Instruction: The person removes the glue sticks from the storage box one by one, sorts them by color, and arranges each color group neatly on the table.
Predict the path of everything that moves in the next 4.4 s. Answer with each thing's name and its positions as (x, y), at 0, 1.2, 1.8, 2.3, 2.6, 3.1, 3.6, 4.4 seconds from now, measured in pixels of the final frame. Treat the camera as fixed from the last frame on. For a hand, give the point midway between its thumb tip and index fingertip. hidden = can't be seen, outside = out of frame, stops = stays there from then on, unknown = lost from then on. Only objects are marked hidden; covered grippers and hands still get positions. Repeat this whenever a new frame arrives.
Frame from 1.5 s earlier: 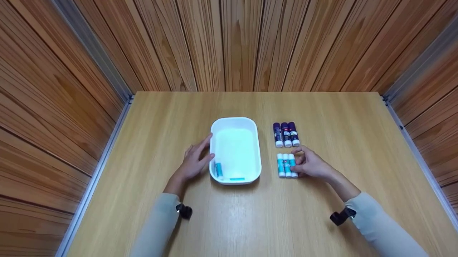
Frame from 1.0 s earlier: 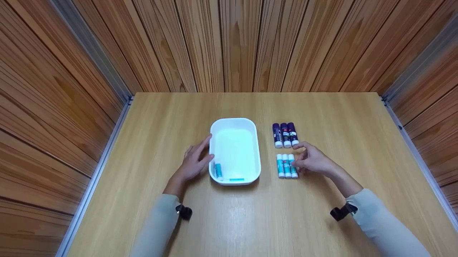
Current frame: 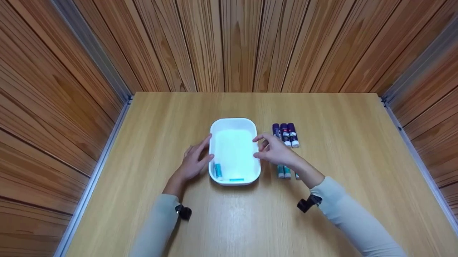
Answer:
teal and white glue stick: (218, 168) (218, 168) (218, 168) (220, 171) (221, 170) (222, 170) (226, 164) (233, 151)
right hand: (257, 149) (223, 165) (221, 168) (221, 170) (223, 169) (223, 168) (227, 160) (233, 147)

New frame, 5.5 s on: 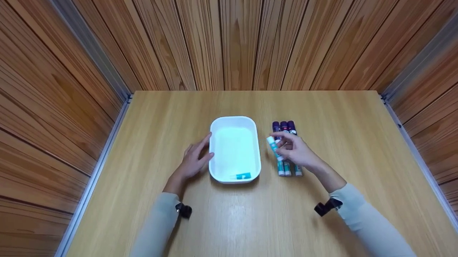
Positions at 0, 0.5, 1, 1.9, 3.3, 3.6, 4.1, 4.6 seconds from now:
teal and white glue stick: (275, 148) (299, 151) (303, 161) (299, 164) stops
right hand: (276, 143) (300, 146) (305, 154) (301, 159) (277, 145) (263, 146) (250, 146) (235, 155)

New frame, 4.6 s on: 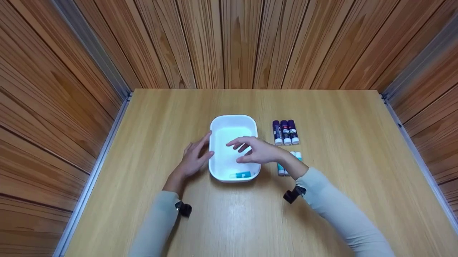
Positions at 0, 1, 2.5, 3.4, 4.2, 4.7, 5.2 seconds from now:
teal and white glue stick: (241, 175) (241, 175) (240, 175) (249, 162) (280, 158) (301, 162) (309, 160)
right hand: (235, 154) (233, 175) (236, 176) (245, 164) (275, 159) (295, 160) (306, 154)

